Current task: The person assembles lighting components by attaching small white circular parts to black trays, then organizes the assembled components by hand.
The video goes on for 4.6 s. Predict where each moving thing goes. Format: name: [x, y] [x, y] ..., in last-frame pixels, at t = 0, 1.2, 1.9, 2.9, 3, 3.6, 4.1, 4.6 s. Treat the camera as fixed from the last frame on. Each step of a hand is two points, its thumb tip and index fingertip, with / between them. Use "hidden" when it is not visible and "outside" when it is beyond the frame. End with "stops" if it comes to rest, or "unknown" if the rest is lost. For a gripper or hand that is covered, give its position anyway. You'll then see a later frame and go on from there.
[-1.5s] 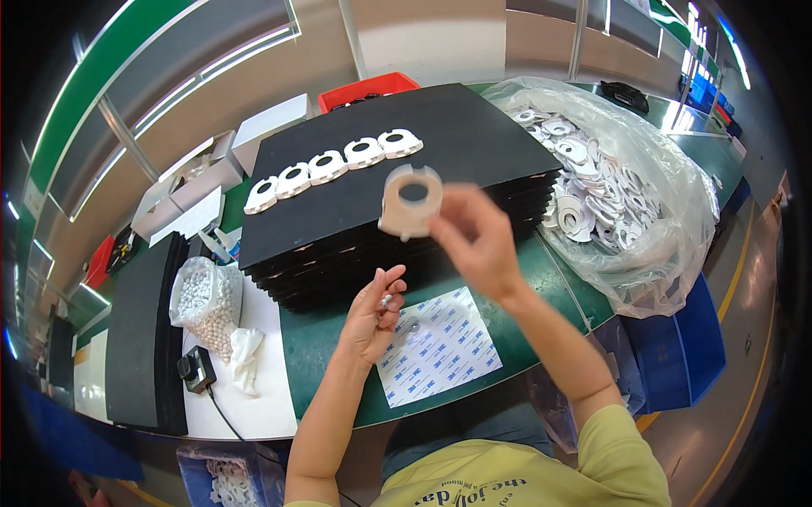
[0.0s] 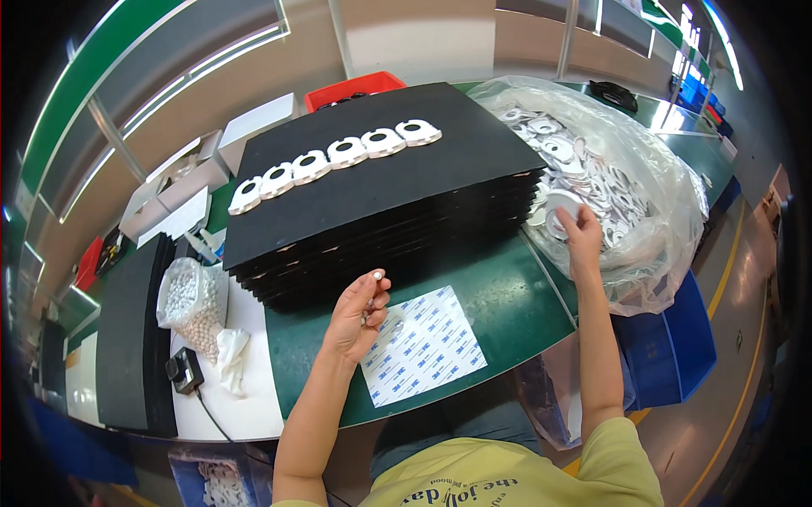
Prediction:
white plastic plate with round hole: [562, 210] [405, 260] [390, 241] [446, 127] stops
white plastic plate with round hole: hidden hidden hidden hidden hidden [549, 233] [388, 302] [373, 313]
handful of small white caps: [373, 294] [358, 278] [370, 290] [374, 313] [383, 282] [369, 281] [345, 275] [337, 273]
left hand: [369, 275]/[381, 275] [350, 278]/[359, 270] [365, 277]/[377, 277] [375, 270]/[386, 266] [378, 276]/[383, 270] [362, 281]/[375, 276] [341, 278]/[344, 266] [331, 276]/[335, 266]
right hand: [559, 210]/[562, 209] [407, 270]/[406, 270] [402, 252]/[403, 241] [587, 185]/[592, 178] [590, 209]/[594, 201] [559, 231]/[552, 225] [397, 310]/[400, 304] [383, 317]/[386, 309]

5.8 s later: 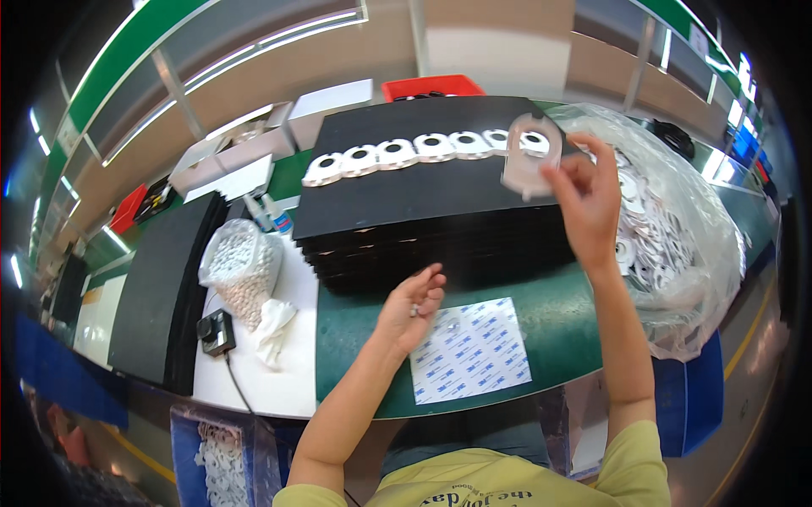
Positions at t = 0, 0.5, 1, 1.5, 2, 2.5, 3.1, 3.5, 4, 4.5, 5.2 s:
white plastic plate with round hole: [532, 157] [597, 144] hidden hidden hidden hidden hidden hidden hidden hidden hidden
white plastic plate with round hole: hidden hidden hidden [639, 262] [471, 306] [495, 274] [478, 261] [377, 181] [328, 207] stops
white plastic plate with round hole: hidden hidden hidden hidden hidden hidden hidden hidden hidden [636, 252] [561, 271]
handful of small white caps: [414, 311] [450, 307] [471, 313] [489, 279] [464, 273] [470, 273] [477, 286] [417, 309] [429, 306] [485, 277] [470, 276]
left hand: [430, 274]/[437, 270] [460, 275]/[466, 268] [488, 277]/[484, 270] [486, 279]/[490, 273] [462, 275]/[461, 267] [465, 274]/[468, 263] [479, 287]/[478, 282] [421, 265]/[436, 270] [444, 285]/[446, 270] [481, 271]/[489, 267] [468, 279]/[470, 274]
right hand: [549, 167]/[567, 141] [595, 132]/[598, 140] [643, 247]/[657, 239] [643, 267]/[650, 267] [502, 318]/[501, 309] [520, 292]/[519, 288] [511, 279]/[509, 276] [407, 194]/[412, 159] [392, 189]/[392, 183] [648, 252]/[650, 234] [584, 288]/[582, 284]

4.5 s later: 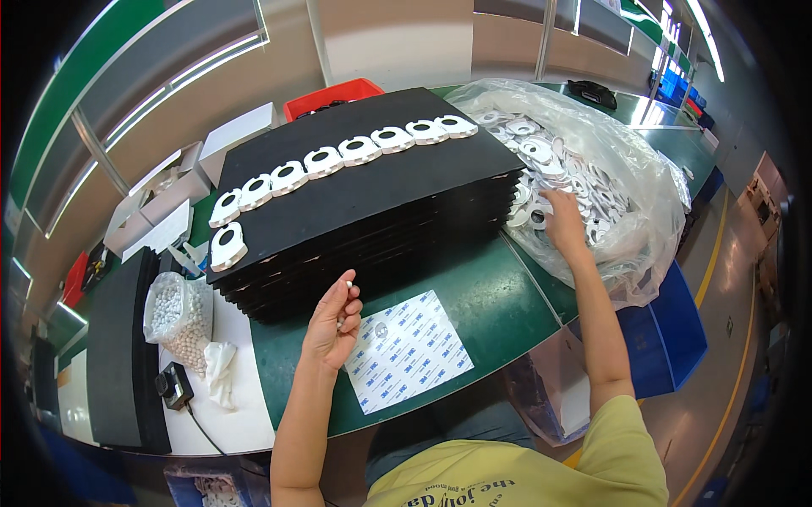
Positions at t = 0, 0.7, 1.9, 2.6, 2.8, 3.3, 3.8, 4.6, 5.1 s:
white plastic plate with round hole: [540, 213] [456, 253] [371, 255] [267, 218] [258, 226] stops
white plastic plate with round hole: hidden hidden hidden hidden hidden hidden [555, 183] [379, 309] [378, 299]
handful of small white caps: [348, 285] [336, 287] [339, 290] [307, 324] [321, 305] [343, 289] [343, 288] [320, 284] [324, 284]
left hand: [340, 281]/[353, 274] [332, 291]/[336, 285] [334, 293]/[340, 284] [303, 301]/[311, 289] [319, 305]/[324, 286] [331, 282]/[346, 283] [338, 290]/[341, 280] [317, 287]/[321, 280] [319, 288]/[325, 276]
right hand: [549, 211]/[545, 191] [462, 271]/[460, 267] [364, 277]/[366, 278] [252, 217]/[254, 199] [252, 216]/[257, 211] [548, 140]/[552, 133] [550, 196]/[565, 179] [380, 323]/[381, 317] [376, 314]/[376, 309]

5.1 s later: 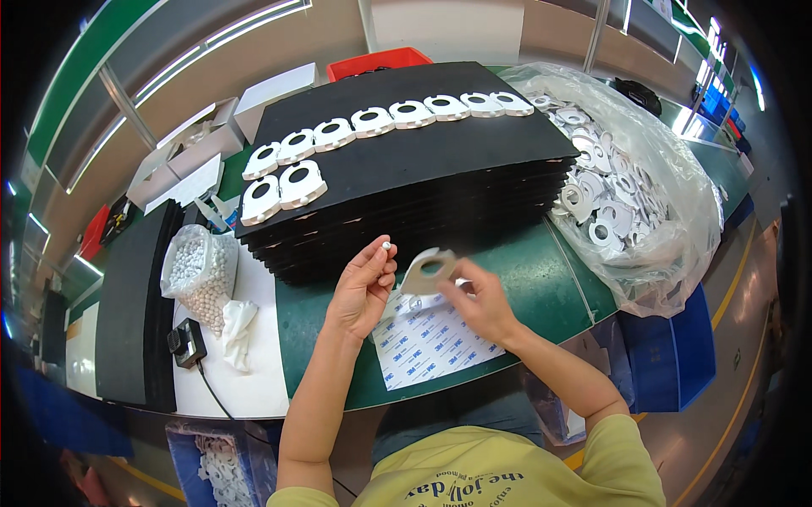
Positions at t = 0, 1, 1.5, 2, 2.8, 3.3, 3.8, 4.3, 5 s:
white plastic plate with round hole: [428, 271] [377, 168] [348, 168] stops
white plastic plate with round hole: hidden hidden [635, 234] [625, 233] [434, 282] [424, 281] [433, 227] [429, 233] [405, 146]
handful of small white caps: [386, 246] [382, 275] [407, 264] [433, 252] [391, 246] [385, 240] [411, 254] [412, 258] hidden
left hand: [380, 249]/[387, 237] [378, 245]/[393, 241] [402, 258]/[412, 245] [430, 247]/[435, 239] [384, 248]/[393, 243] [378, 245]/[389, 237] [403, 252]/[414, 250] [403, 253]/[412, 261] [368, 240]/[409, 248]
right hand: [442, 286]/[441, 280] [406, 180]/[406, 159] [405, 139]/[402, 127] [620, 236]/[633, 228] [458, 287]/[455, 285] [446, 286]/[448, 282] [457, 236]/[455, 241] [458, 237]/[457, 243] [428, 114]/[430, 110]

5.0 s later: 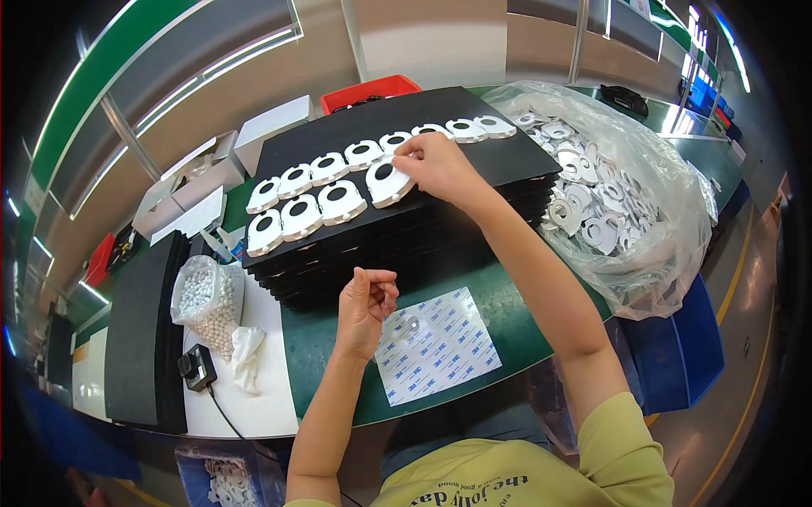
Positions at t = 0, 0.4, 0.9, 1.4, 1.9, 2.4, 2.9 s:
white plastic plate with round hole: hidden hidden [578, 218] [474, 268] [403, 317] [437, 253] [419, 251]
handful of small white caps: hidden hidden hidden [181, 278] [279, 316] [389, 276] [401, 279]
left hand: [354, 269]/[390, 273] [249, 272]/[245, 258] [216, 290]/[212, 281] [173, 266]/[173, 263] [268, 300]/[276, 289] [383, 279]/[391, 269] [389, 273]/[401, 285]
right hand: [398, 158]/[401, 153] [512, 150]/[510, 139] [583, 231]/[588, 207] [491, 279]/[489, 273] [422, 320]/[420, 314] [445, 267]/[442, 267] [430, 266]/[430, 265]

